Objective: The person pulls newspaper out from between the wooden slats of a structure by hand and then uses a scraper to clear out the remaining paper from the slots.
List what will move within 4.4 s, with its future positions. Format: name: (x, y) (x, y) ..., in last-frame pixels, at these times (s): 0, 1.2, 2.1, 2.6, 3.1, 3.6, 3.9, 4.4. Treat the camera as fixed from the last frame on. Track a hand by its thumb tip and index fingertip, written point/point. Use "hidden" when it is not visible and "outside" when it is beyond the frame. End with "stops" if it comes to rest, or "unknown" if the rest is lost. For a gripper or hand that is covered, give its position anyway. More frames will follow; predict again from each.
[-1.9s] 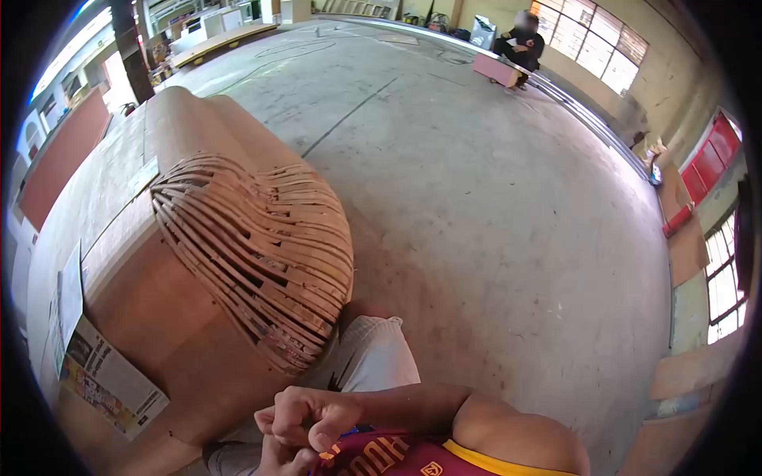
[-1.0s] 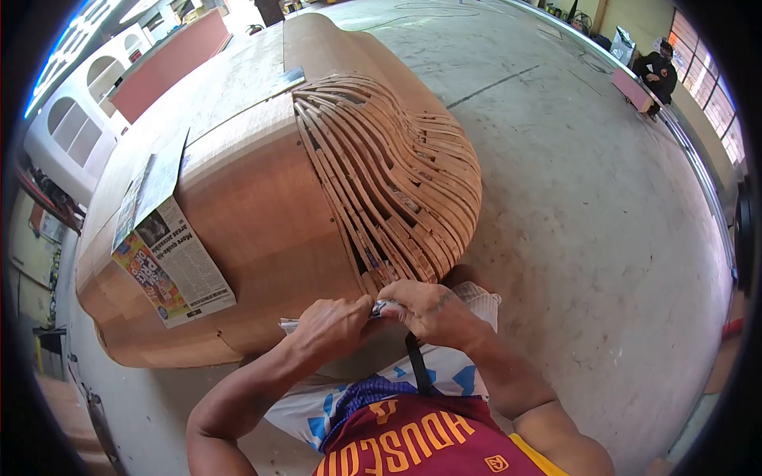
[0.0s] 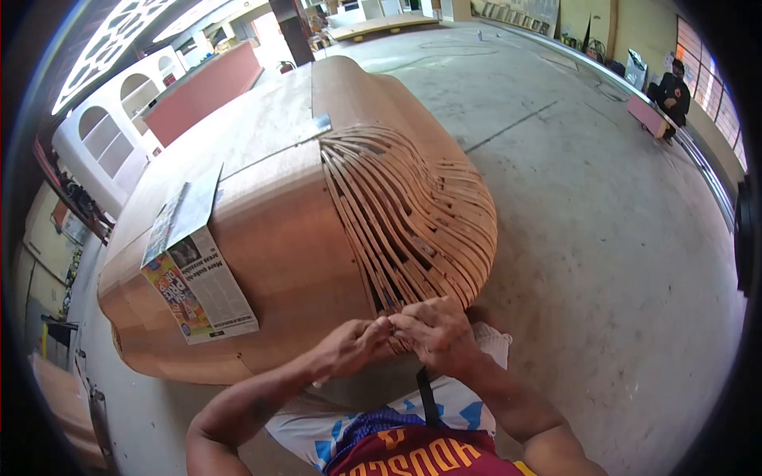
crumpled newspaper strip: (388, 330) (381, 207) (381, 203) (387, 205) (396, 202) (378, 203) (387, 200) (387, 203)
left hand: (386, 319)/(390, 346) (359, 167)/(358, 146) (302, 179)/(286, 163) stops
right hand: (402, 335)/(397, 320) (401, 246)/(408, 238) (391, 254)/(405, 239) (398, 250)/(407, 244) (408, 250)/(417, 248) (387, 246)/(401, 239) (390, 238)/(401, 233) (398, 244)/(402, 238)

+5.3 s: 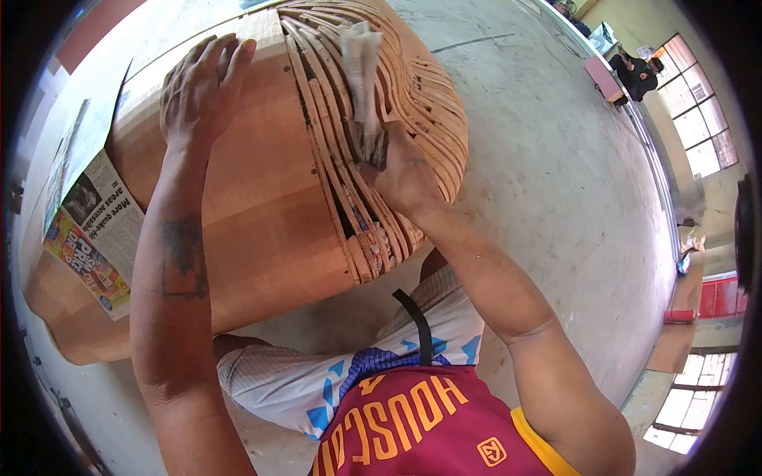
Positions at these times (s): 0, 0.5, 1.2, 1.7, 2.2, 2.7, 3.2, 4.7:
crumpled newspaper strip: (363, 86) (377, 89) (362, 107) (352, 92) (356, 87) (353, 85) (349, 87) (356, 77)
right hand: (364, 163)/(386, 135) (381, 159)/(389, 136) (380, 153)/(385, 145) (368, 156)/(381, 146) (369, 141)/(372, 126) (368, 137)/(373, 127) (369, 131)/(373, 126) (359, 106)/(373, 99)

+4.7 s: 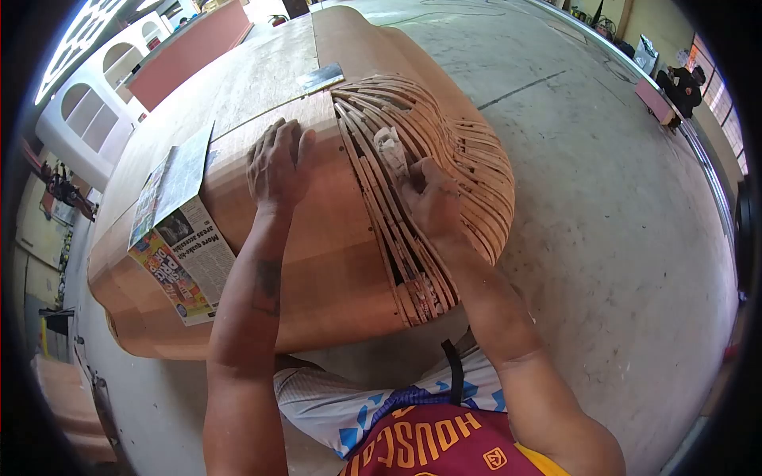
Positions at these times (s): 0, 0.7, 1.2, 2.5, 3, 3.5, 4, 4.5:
flat metal scraper: (320, 79) (320, 79) (320, 79) (320, 79) (320, 79) (316, 78) (319, 63) (460, 133)
right hand: (401, 180)/(413, 172) (405, 180)/(409, 173) (416, 186)/(420, 178) (388, 154)/(396, 155) (384, 153)/(399, 143) (333, 83)/(327, 75) (317, 53)/(328, 42) (477, 117)/(465, 117)

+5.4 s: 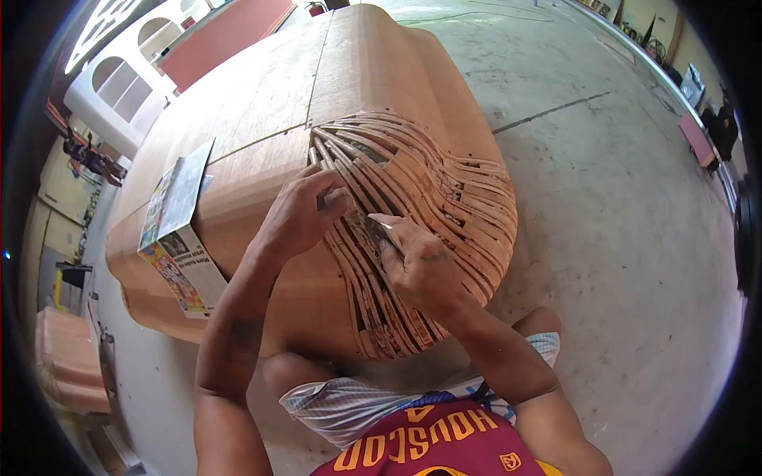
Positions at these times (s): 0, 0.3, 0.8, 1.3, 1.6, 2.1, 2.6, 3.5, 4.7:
flat metal scraper: (383, 233) (367, 233) (362, 230) (360, 228) (367, 226) (363, 217) (359, 221) (362, 219) (373, 210)
left hand: (349, 202)/(341, 190) (337, 201)/(341, 187) (339, 196)/(333, 190) (337, 196)/(335, 185) (342, 196)/(337, 185) (339, 194)/(330, 181) (338, 198)/(340, 189) (335, 194)/(328, 188) (344, 188)/(333, 165)
right hand: (389, 244)/(380, 215) (376, 243)/(366, 215) (368, 240)/(365, 216) (365, 236)/(361, 215) (370, 236)/(364, 214) (359, 229)/(358, 204) (361, 229)/(365, 213) (361, 223)/(366, 212) (371, 219)/(375, 204)

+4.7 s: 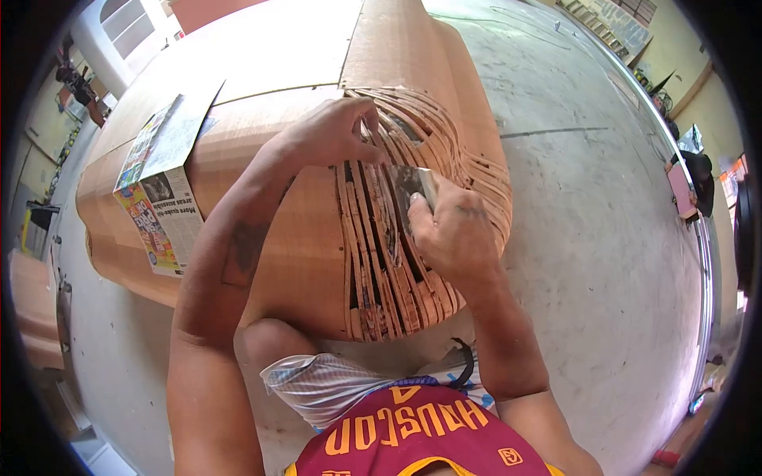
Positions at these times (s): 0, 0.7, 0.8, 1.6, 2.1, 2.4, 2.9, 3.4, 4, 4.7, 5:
flat metal scraper: (413, 187) (398, 188) (420, 183) (394, 187) (398, 189) (398, 190) (413, 187) (430, 184) (397, 192) (414, 180) (408, 180)
left hand: (379, 158)/(370, 132) (366, 155)/(361, 135) (366, 155)/(361, 135) (367, 151)/(363, 134) (370, 161)/(366, 139) (368, 170)/(367, 139) (362, 152)/(377, 125) (377, 152)/(371, 134) stops
right hand: (416, 195)/(417, 181) (408, 198)/(409, 192) (420, 195)/(419, 187) (402, 197)/(402, 187) (402, 198)/(401, 184) (404, 199)/(403, 188) (415, 167)/(415, 159) (431, 199)/(430, 185) (404, 200)/(404, 185) (414, 190)/(416, 177) (412, 189)/(413, 177)

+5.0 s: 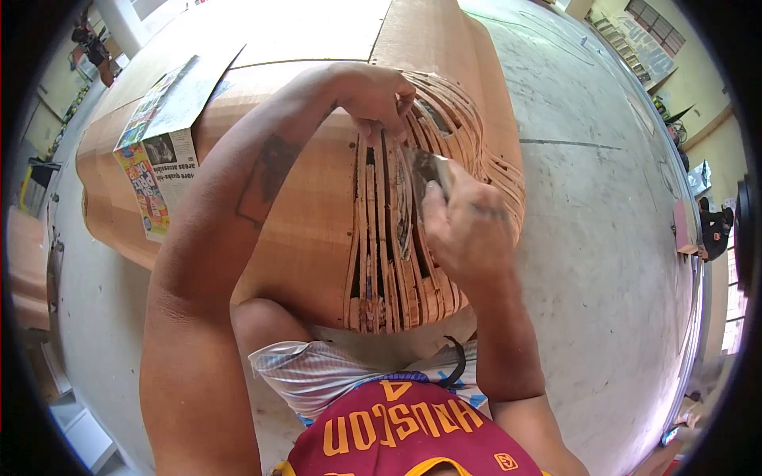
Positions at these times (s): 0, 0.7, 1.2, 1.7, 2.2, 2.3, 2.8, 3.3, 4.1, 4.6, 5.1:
flat metal scraper: (429, 175) (456, 221) (450, 252) (438, 238) (451, 219) (430, 214) (432, 212) (422, 208) (424, 166) (425, 152) (463, 228)
left hand: (399, 138)/(393, 118) (422, 147)/(399, 119) (404, 191)/(395, 118) (400, 189)/(395, 117) (393, 175)/(394, 119) (392, 171)/(393, 117) (393, 169)/(394, 119) (398, 145)/(391, 105) (381, 114)/(387, 101) (373, 106)/(386, 99) (406, 149)/(387, 94)
right hand: (433, 186)/(434, 172) (465, 224)/(460, 217) (453, 259)/(452, 238) (443, 251)/(443, 226) (451, 234)/(452, 206) (435, 231)/(434, 205) (437, 224)/(435, 202) (428, 222)/(427, 201) (434, 175)/(434, 159) (434, 161)/(434, 136) (470, 234)/(466, 213)

